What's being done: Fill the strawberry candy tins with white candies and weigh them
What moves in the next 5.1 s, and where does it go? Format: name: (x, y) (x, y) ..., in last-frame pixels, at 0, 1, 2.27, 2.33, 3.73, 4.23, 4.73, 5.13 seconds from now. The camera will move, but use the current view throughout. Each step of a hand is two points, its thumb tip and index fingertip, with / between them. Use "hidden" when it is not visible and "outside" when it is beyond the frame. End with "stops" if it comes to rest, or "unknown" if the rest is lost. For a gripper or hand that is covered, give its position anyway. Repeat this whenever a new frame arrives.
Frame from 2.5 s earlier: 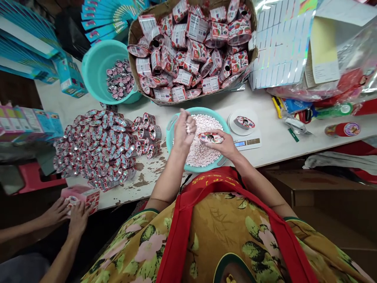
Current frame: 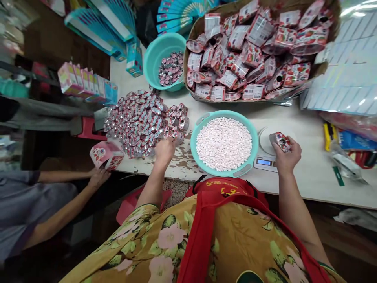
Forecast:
strawberry candy tin: (175, 138) (182, 140) hidden hidden hidden hidden hidden hidden
strawberry candy tin: (281, 142) (280, 144) (280, 144) (280, 144) (179, 148) stops
strawberry candy tin: hidden hidden hidden hidden (260, 51) (260, 133) (235, 150) (228, 147)
left hand: (177, 140)/(174, 143) (177, 133)/(173, 140) (294, 133)/(283, 135) (291, 127)/(280, 132) (194, 140)/(194, 142) (238, 145)/(233, 139) (225, 129)/(224, 133) (225, 124)/(223, 129)
right hand: (273, 143)/(288, 137) (294, 177)/(298, 174) (294, 182)/(294, 179) (294, 182)/(294, 180) (267, 45)/(261, 52) (257, 137)/(265, 130) (230, 154)/(232, 144) (223, 150)/(224, 142)

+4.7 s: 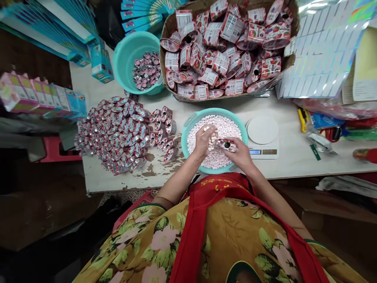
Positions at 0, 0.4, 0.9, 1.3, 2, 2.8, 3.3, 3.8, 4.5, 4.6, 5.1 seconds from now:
strawberry candy tin: (227, 145) (220, 144) (221, 140) (223, 141) (225, 142) (269, 133) (269, 128) stops
strawberry candy tin: hidden hidden hidden hidden hidden hidden (251, 73) (266, 126) (249, 148) (239, 144) (219, 143)
left hand: (214, 127)/(214, 131) (214, 122)/(212, 127) (217, 117)/(214, 125) (221, 115)/(217, 124) (218, 120)/(215, 127) (219, 133)/(215, 132) (255, 72)/(255, 72) (243, 106)/(242, 109) (222, 133)/(220, 134) (217, 127)/(214, 131) (212, 123)/(211, 131)
right hand: (224, 150)/(223, 140) (216, 148)/(216, 139) (217, 146)/(217, 139) (220, 145)/(219, 136) (218, 146)/(219, 138) (262, 136)/(267, 129) (284, 136)/(290, 130) (261, 136)/(269, 118) (244, 147)/(249, 139) (230, 147)/(235, 138) (216, 148)/(217, 140)

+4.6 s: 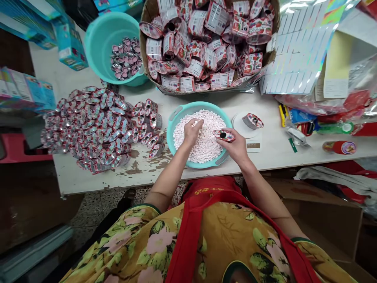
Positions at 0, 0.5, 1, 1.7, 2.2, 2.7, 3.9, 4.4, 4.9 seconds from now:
strawberry candy tin: (253, 121) (253, 121) (253, 121) (253, 121) (253, 121) (253, 121) (152, 101) (159, 109) (160, 113)
strawberry candy tin: (224, 136) (205, 136) (207, 137) (208, 136) (208, 134) (222, 139) (249, 124) stops
strawberry candy tin: hidden hidden hidden hidden hidden hidden (218, 78) (223, 67) (242, 143)
left hand: (203, 120)/(200, 125) (197, 115)/(197, 124) (197, 112)/(199, 124) (198, 111)/(200, 125) (197, 103)/(199, 120) (201, 121)/(199, 125) (159, 105)/(152, 103) (163, 109)/(159, 107) (207, 130)/(201, 125)
right hand: (216, 140)/(221, 131) (203, 142)/(204, 133) (202, 141)/(205, 134) (202, 141)/(204, 133) (202, 138)/(204, 129) (216, 144)/(220, 134) (210, 74)/(219, 73) (220, 78)/(225, 61) (242, 146)/(247, 139)

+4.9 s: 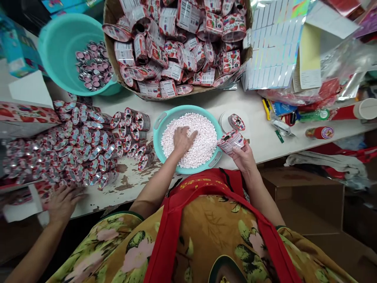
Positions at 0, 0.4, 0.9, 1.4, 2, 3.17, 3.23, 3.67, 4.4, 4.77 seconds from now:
strawberry candy tin: (231, 142) (218, 150) (199, 142) (196, 136) (194, 132) (200, 133) (199, 135) (208, 139) (264, 152) (266, 150)
left hand: (196, 133)/(189, 128) (193, 128)/(190, 129) (176, 114)/(182, 123) (182, 110)/(184, 121) (182, 106)/(185, 120) (192, 107)/(193, 125) (194, 108)/(194, 126) (171, 108)/(177, 118) (239, 126)/(237, 120) (234, 105)/(227, 112)
right hand: (232, 147)/(236, 138) (213, 161)/(218, 144) (195, 148)/(197, 138) (190, 141)/(193, 133) (191, 138)/(193, 131) (193, 139)/(196, 131) (193, 139)/(196, 132) (202, 146)/(208, 136) (257, 152)/(265, 149) (261, 150)/(269, 148)

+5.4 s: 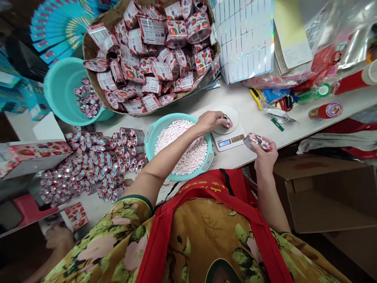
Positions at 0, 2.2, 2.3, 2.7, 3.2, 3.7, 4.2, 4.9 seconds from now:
strawberry candy tin: (225, 121) (145, 137) (145, 136) (138, 140) stops
strawberry candy tin: (258, 142) (226, 122) stops
strawberry candy tin: hidden (251, 127) (253, 127) (251, 139) (241, 150) (251, 156) (246, 155) (248, 154)
left hand: (224, 122)/(220, 123) (148, 141)/(149, 141) (145, 141)/(144, 140) (133, 136)/(135, 142) (217, 127)/(219, 128) (223, 124)/(229, 120) (226, 121)/(227, 118) (224, 125)/(224, 123)
right hand: (250, 142)/(261, 138) (263, 129)/(262, 117) (264, 130)/(260, 116) (262, 137)/(260, 130) (245, 149)/(244, 143) (252, 155)/(251, 150) (249, 153)/(248, 148) (250, 152)/(250, 147)

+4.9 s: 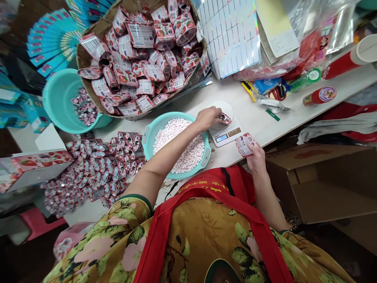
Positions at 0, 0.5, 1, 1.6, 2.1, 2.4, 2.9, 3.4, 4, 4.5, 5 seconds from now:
strawberry candy tin: (223, 119) (217, 120) (205, 144) (200, 139) (127, 155) (141, 155) (137, 156) stops
strawberry candy tin: (246, 145) (257, 130) (246, 130) (246, 130) (249, 128) (258, 129) (209, 133) (188, 139) (173, 145) (173, 141) (170, 143)
left hand: (220, 120)/(220, 118) (216, 125)/(213, 128) (190, 120)/(203, 136) (194, 142)/(195, 140) (134, 157)/(135, 160) (147, 155)/(146, 157) (179, 134)/(175, 131) (173, 132)/(174, 138) (154, 126)/(160, 135) (158, 121)/(160, 129) (154, 121)/(158, 128)
right hand: (248, 144)/(248, 139) (246, 135)/(264, 123) (205, 156)/(209, 146) (197, 148)/(203, 138) (241, 125)/(258, 112) (251, 132)/(266, 126) (211, 140)/(219, 126) (187, 145)/(188, 135) (176, 149)/(174, 142) (174, 146)/(175, 140) (174, 146)/(171, 138)

